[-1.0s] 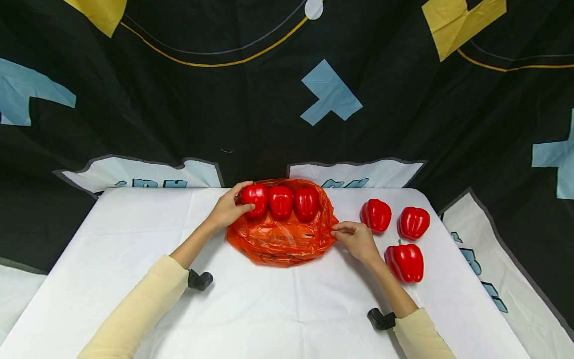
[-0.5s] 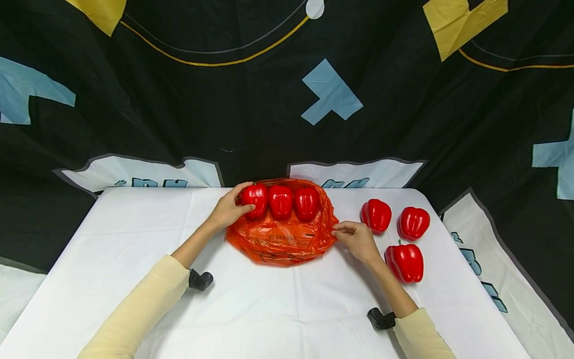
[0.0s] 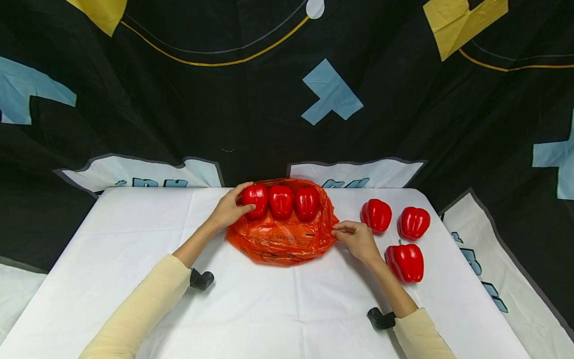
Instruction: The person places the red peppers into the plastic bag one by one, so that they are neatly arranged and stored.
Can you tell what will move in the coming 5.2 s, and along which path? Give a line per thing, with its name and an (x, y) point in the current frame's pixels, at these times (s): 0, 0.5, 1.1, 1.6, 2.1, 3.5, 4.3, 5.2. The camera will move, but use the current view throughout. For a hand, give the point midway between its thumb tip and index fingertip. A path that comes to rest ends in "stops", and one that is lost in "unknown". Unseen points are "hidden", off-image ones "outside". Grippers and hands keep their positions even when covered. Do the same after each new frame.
left hand: (247, 194) (248, 193) (246, 192) (232, 190) (220, 210) (233, 228) stops
right hand: (325, 231) (326, 231) (325, 231) (325, 231) (325, 231) (324, 232) (326, 233) (341, 233)

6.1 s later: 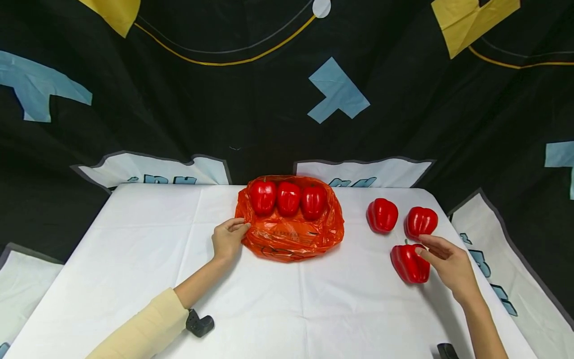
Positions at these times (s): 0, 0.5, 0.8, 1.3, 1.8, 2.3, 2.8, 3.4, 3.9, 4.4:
red bell pepper: (410, 263) (410, 263) (410, 263) (410, 262) (409, 262) (399, 246) (369, 225) (313, 215) (284, 214) (271, 219)
right hand: (411, 240) (410, 244) (410, 247) (409, 249) (407, 249) (399, 234) (369, 216) (312, 204) (281, 204) (267, 210)

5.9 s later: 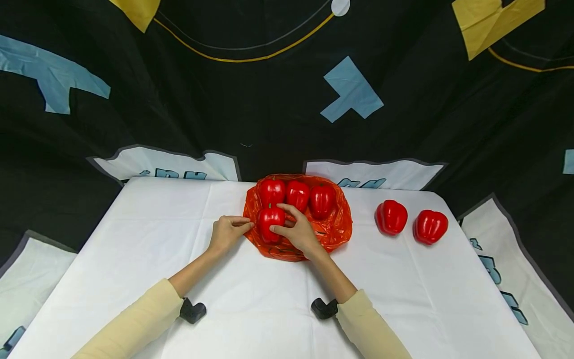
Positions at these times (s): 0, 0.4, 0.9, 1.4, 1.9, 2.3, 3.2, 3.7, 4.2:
right hand: (268, 215) (266, 214) (265, 212) (269, 210) (283, 208) (325, 200) (423, 209) (437, 211) (433, 213)

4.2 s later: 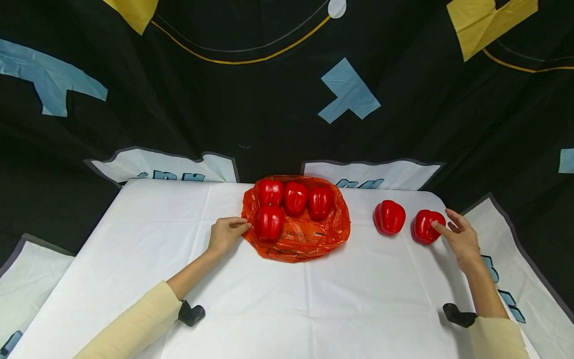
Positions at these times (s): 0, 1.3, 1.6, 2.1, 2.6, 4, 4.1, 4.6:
red bell pepper: (428, 226) (428, 226) (428, 220) (409, 206) (375, 207) (301, 226) stops
right hand: (431, 213) (425, 216) (425, 208) (409, 194) (373, 197) (296, 216) stops

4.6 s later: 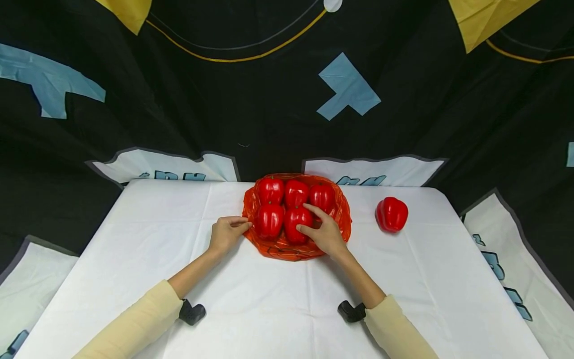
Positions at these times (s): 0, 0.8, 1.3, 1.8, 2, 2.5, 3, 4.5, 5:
right hand: (294, 215) (291, 213) (291, 213) (292, 212) (293, 212) (309, 206) (349, 197) (396, 202) (392, 205)

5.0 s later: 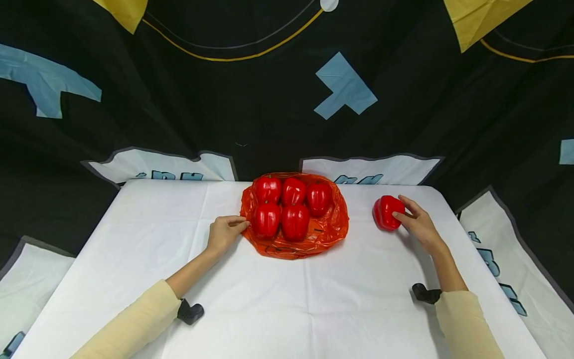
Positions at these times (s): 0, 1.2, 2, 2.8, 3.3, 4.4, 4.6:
red bell pepper: (388, 212) (374, 205) (339, 213) (328, 220) (327, 222) stops
right hand: (389, 203) (374, 195) (337, 203) (325, 210) (323, 213) stops

